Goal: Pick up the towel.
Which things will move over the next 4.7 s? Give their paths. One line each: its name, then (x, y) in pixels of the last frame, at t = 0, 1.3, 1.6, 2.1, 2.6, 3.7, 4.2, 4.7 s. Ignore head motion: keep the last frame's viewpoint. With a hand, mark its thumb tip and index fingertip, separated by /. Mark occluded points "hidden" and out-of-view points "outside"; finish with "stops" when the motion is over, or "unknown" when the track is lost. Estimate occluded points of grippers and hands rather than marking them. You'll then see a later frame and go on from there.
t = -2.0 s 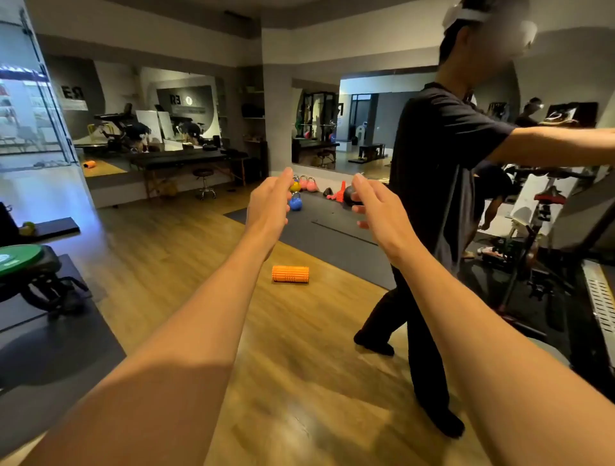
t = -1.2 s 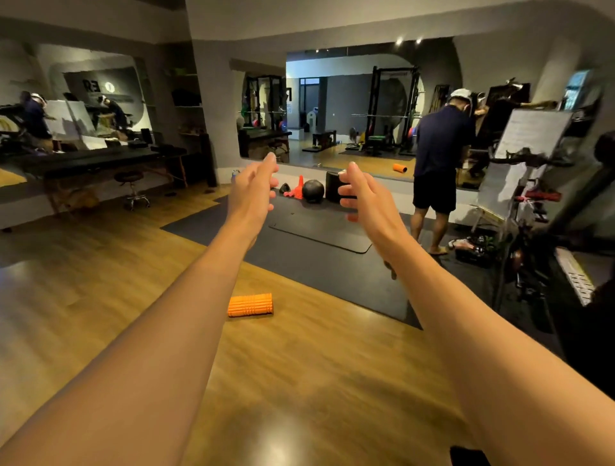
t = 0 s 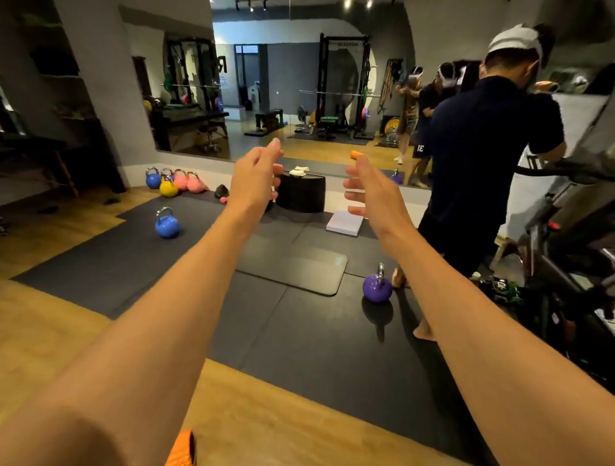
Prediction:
small white towel: (297, 173) (297, 173) (297, 173) (297, 173) (297, 173) (298, 172) (298, 183) (285, 151)
left hand: (276, 142)/(288, 157) (285, 102)/(288, 107) (281, 101)/(284, 106) (287, 107)/(289, 110) (291, 116)/(292, 120) (297, 161)/(295, 163) (296, 172)/(293, 174) (281, 140)/(280, 139)
right hand: (361, 158)/(343, 171) (308, 103)/(303, 108) (303, 104)/(299, 108) (305, 109)/(302, 113) (305, 119)/(302, 123) (302, 159)/(302, 161) (298, 170)/(300, 172) (287, 138)/(288, 138)

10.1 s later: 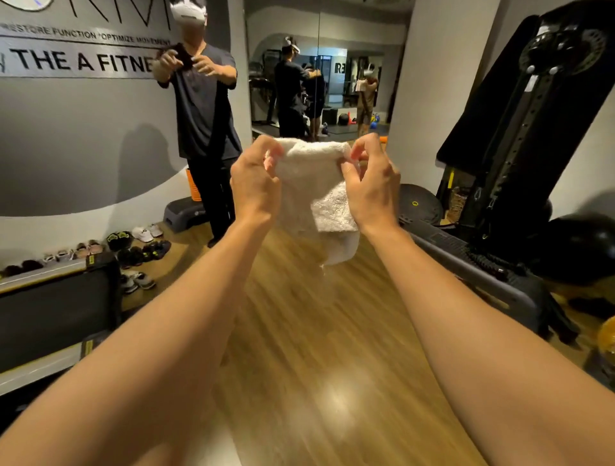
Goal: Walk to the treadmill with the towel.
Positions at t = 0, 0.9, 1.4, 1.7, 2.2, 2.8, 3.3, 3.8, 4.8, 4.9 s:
small white towel: (313, 190) (257, 138) (209, 134) (167, 137) (91, 142) outside outside outside outside outside
left hand: (265, 162)/(281, 152) (237, 127)/(239, 121) (190, 127)/(190, 122) (148, 131)/(147, 127) (68, 138)/(66, 134) outside outside outside outside outside
right hand: (346, 159)/(348, 154) (268, 130)/(262, 119) (218, 124)/(211, 121) (175, 127)/(168, 125) (95, 131)/(87, 129) outside outside outside outside outside

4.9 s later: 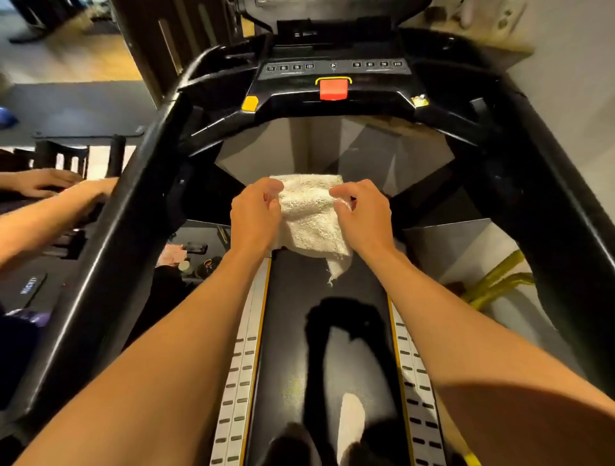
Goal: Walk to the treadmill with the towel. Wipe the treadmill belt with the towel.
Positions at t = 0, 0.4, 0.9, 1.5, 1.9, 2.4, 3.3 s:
small white towel: (310, 217) (306, 197) (305, 251) (304, 262) (298, 261) stops
left hand: (268, 197)/(281, 185) (279, 178)/(284, 171) (289, 243)/(294, 237) (294, 256)/(295, 250) (291, 261)/(289, 257) (288, 257)/(284, 249) (288, 257)/(286, 255)
right hand: (342, 201)/(329, 191) (326, 186)/(320, 179) (317, 240)/(313, 236) (314, 252)/(310, 251) (302, 253)/(299, 250) (291, 256)/(292, 251) (296, 255)/(294, 250)

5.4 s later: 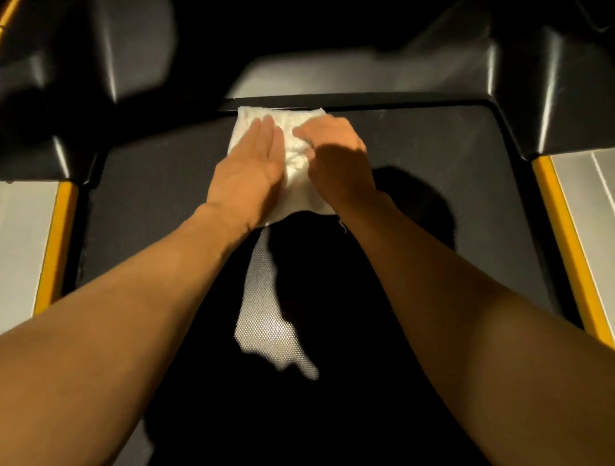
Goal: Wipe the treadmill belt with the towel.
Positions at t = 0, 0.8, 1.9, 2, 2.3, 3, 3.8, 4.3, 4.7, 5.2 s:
small white towel: (291, 165) (383, 171) (455, 172) (457, 175) (451, 207) (367, 224) (248, 236) (201, 262) (152, 269) (115, 290)
left hand: (279, 149)/(272, 121) (381, 182)/(372, 155) (443, 181)/(432, 176) (442, 181)/(438, 171) (428, 204)/(436, 186) (368, 218)/(365, 200) (242, 231)/(248, 198) (177, 260)/(192, 217) (114, 280)/(135, 251) (93, 306)/(100, 274)
right hand: (312, 146)/(298, 137) (406, 159)/(392, 146) (472, 149)/(459, 163) (472, 157)/(462, 164) (474, 189)/(463, 189) (392, 220)/(384, 204) (264, 241)/(259, 200) (225, 272)/(219, 256) unknown

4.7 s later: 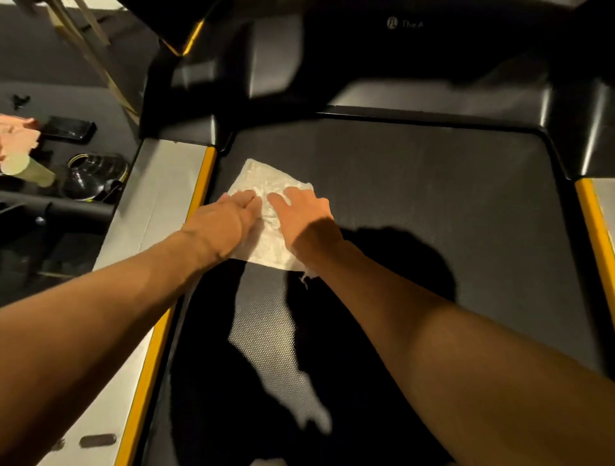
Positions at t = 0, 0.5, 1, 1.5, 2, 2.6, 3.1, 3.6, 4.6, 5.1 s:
small white towel: (267, 216) (243, 224) (234, 233) (248, 235) (269, 243) (269, 261) (319, 271) (367, 288) (390, 288) (408, 278)
left hand: (246, 216)/(256, 202) (232, 229)/(235, 211) (227, 228)/(232, 215) (229, 240)/(229, 223) (242, 245)/(246, 230) (251, 291)/(262, 254) (296, 300)/(300, 259) (350, 317)/(366, 276) (375, 287)/(398, 252) (390, 292)/(413, 255)

